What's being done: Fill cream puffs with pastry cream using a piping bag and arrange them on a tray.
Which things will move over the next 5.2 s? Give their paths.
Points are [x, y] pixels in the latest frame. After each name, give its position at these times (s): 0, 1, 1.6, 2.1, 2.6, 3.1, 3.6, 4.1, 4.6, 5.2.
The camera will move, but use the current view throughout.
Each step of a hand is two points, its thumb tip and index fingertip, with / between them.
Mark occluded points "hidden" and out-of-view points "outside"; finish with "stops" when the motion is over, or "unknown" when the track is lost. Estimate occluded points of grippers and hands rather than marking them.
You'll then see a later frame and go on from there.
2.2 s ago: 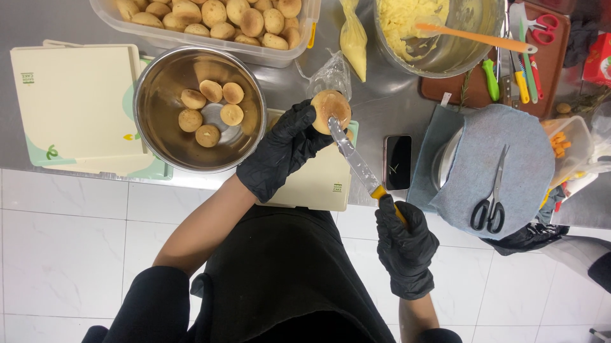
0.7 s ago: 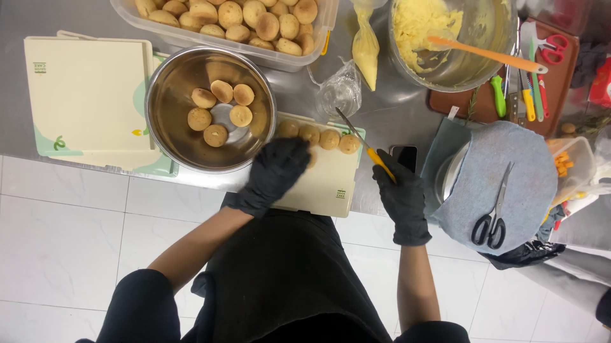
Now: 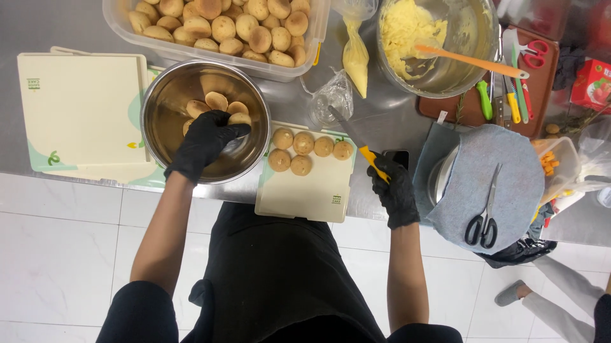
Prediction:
yellow-handled knife: [359, 143] [378, 154] [382, 161] [381, 176] [429, 202] [420, 194] [413, 176] [392, 166] [346, 124] [367, 144]
round golden cream puff: [239, 121] [351, 114] [354, 91] [358, 117] [340, 159] [329, 163] [321, 166] stops
round golden cream puff: [214, 144] [214, 144] [214, 144] [214, 144] [214, 144] [214, 144] [214, 144] [214, 144] [225, 139] [307, 109]
left hand: [246, 129]/[239, 122] [340, 109]/[348, 106] [341, 97]/[349, 85] [338, 118]/[351, 107] [331, 160]/[339, 148] [317, 172]/[322, 165] [311, 161]/[316, 152] [286, 142]/[286, 130] [226, 145]/[227, 124] [295, 108]/[308, 102]
right hand: [380, 161]/[372, 154] [380, 190]/[389, 175] [395, 200]/[395, 185] [407, 205]/[403, 193] [449, 231]/[446, 217] [439, 224]/[436, 213] [432, 208]/[425, 199] [414, 194]/[405, 186] [356, 135]/[357, 128] [384, 171]/[380, 161]

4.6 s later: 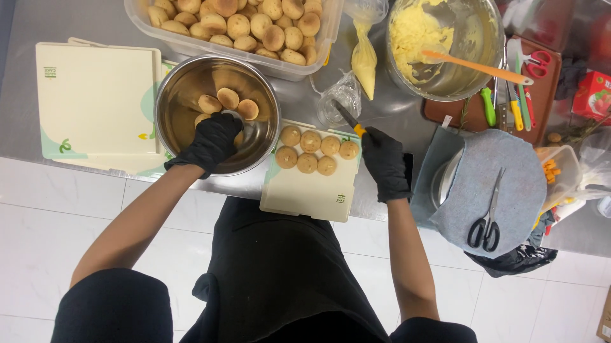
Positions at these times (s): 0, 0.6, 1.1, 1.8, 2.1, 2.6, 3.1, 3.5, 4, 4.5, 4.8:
yellow-handled knife: [355, 126] [375, 145] [370, 152] [378, 155] [373, 155] [399, 167] [380, 154] [397, 170] [446, 174] [454, 179] [449, 175]
round golden cream puff: [236, 137] [320, 108] [350, 110] [357, 97] [360, 100] [355, 102] [358, 91] [354, 85] [349, 138] [346, 172] [346, 172]
left hand: [236, 144]/[238, 123] [308, 107]/[320, 103] [341, 105]/[347, 107] [342, 94]/[351, 89] [342, 98]/[352, 99] [336, 93]/[350, 97] [353, 102]/[352, 74] [346, 96]/[345, 72] [344, 181]/[362, 169] [347, 198]/[362, 190] [344, 200]/[356, 188]
right hand: [365, 137]/[365, 130] [392, 172]/[388, 162] [376, 185]/[377, 173] [396, 185]/[389, 175] [391, 183]/[383, 173] [414, 196]/[410, 186] [378, 191]/[391, 176] [400, 210]/[414, 198] [446, 218]/[447, 201] [451, 222]/[452, 203] [448, 219]/[448, 199]

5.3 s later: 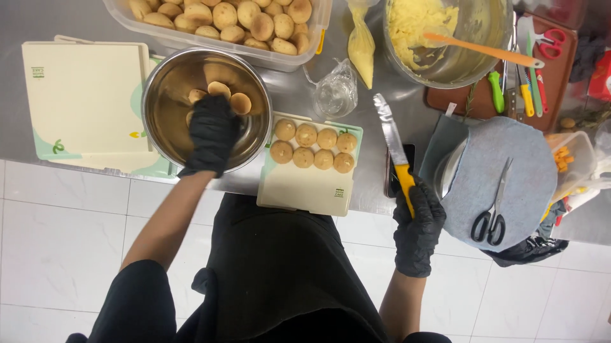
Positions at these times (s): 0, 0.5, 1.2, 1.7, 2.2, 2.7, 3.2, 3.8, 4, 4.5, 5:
yellow-handled knife: [397, 157] [339, 117] [360, 142] [364, 140] [377, 130] [364, 142] [360, 139] [359, 139] [358, 136] [341, 115] [348, 131]
round golden cream puff: [191, 118] [204, 114] [326, 95] [339, 96] [340, 123] [298, 171] [276, 173] stops
round golden cream puff: [219, 91] [219, 91] [219, 91] [219, 91] [219, 91] [219, 91] [219, 91] [219, 91] [218, 91] [265, 96] [296, 100]
left hand: [240, 121]/[234, 112] [213, 121]/[201, 109] [315, 93]/[324, 91] [328, 94]/[338, 90] [339, 137]/[344, 108] [291, 180]/[302, 160] [274, 185]/[286, 166] [224, 101]/[218, 74] [220, 104]/[215, 77] [254, 92]/[265, 87] [285, 97]/[296, 96]
right hand: [415, 190]/[412, 178] [348, 130]/[350, 121] [376, 175]/[378, 160] [368, 181]/[373, 155] [391, 161]/[383, 154] [385, 166]/[378, 159] [379, 162]/[372, 155] [379, 163]/[372, 155] [378, 161]/[371, 153] [351, 130]/[353, 120] [366, 151]/[359, 144]

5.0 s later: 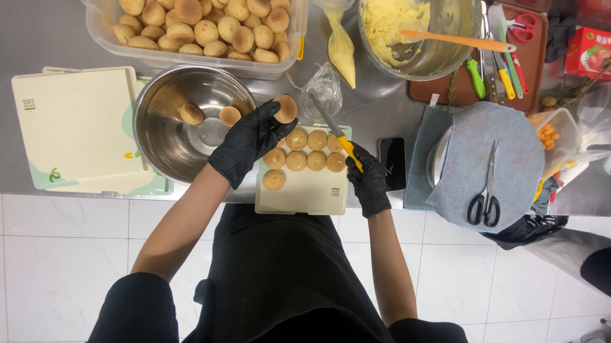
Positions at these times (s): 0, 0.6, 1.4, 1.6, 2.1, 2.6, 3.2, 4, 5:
yellow-handled knife: [338, 133] [348, 145] [372, 137] [364, 136] [358, 140] [358, 139] [326, 117] [344, 135] [365, 135]
round golden cream puff: [284, 109] [328, 102] [327, 129] [312, 176] [303, 177] [293, 179] stops
round golden cream puff: [230, 116] [230, 116] [230, 116] [230, 116] [230, 116] [230, 116] [232, 117] [297, 99] [330, 148]
left hand: [273, 107]/[284, 105] [315, 100]/[326, 96] [315, 133]/[326, 115] [310, 187]/[318, 167] [298, 187]/[307, 175] [288, 171]/[298, 156] [241, 125]/[234, 108] [284, 95]/[296, 97] [326, 161]/[329, 137]
right hand: [358, 151]/[350, 145] [355, 181]/[361, 162] [384, 170]/[389, 156] [381, 167]/[380, 155] [374, 167]/[371, 157] [373, 166]/[371, 156] [338, 128]/[338, 120] [359, 170]/[359, 154] [379, 166]/[376, 156]

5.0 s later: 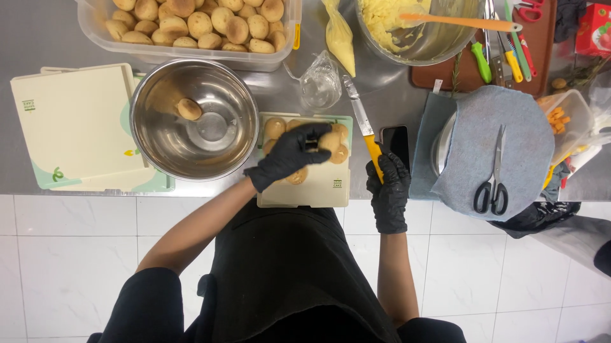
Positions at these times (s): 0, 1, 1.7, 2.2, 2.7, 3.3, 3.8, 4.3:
yellow-handled knife: [366, 128] [349, 131] [330, 113] [351, 125] [351, 126] [357, 128] [360, 140] [421, 167]
round golden cream puff: [329, 142] [314, 172] stops
round golden cream puff: [188, 109] [188, 109] [215, 101] [246, 103] [315, 79] [315, 76] [325, 83] [348, 176]
left hand: [325, 155]/[329, 131] [293, 153]/[291, 133] [218, 110]/[212, 88] [244, 109]/[246, 85] [317, 96]/[314, 63] [315, 97]/[309, 53] [318, 101]/[319, 60] [344, 187]/[361, 167]
right hand: [381, 159]/[377, 149] [367, 156]/[365, 145] [349, 125]/[343, 121] [375, 148]/[367, 139] [365, 166]/[371, 148] [371, 170]/[378, 155] [387, 173]/[376, 163] [434, 200]/[423, 189]

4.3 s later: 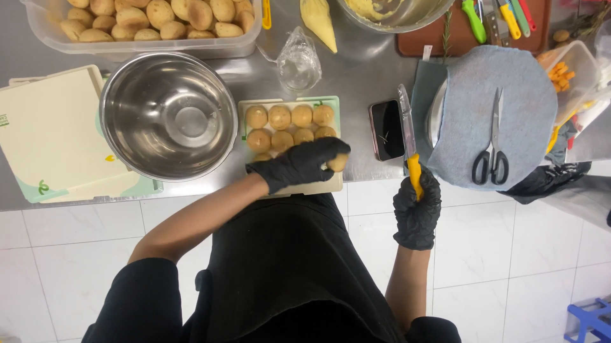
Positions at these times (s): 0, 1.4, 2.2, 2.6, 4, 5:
yellow-handled knife: [410, 145] [315, 84] [312, 73] stops
round golden cream puff: [336, 161] [321, 157] stops
left hand: [333, 173]/[348, 151] [276, 162]/[271, 148] [247, 189]/[239, 171] [257, 179]/[249, 157] [265, 178]/[264, 155] [277, 172]/[285, 156]
right hand: [427, 178]/[415, 167] [348, 102]/[341, 97] [385, 89]/[373, 87] [319, 171]/[333, 147] [314, 173]/[320, 152] [296, 175]/[300, 151]

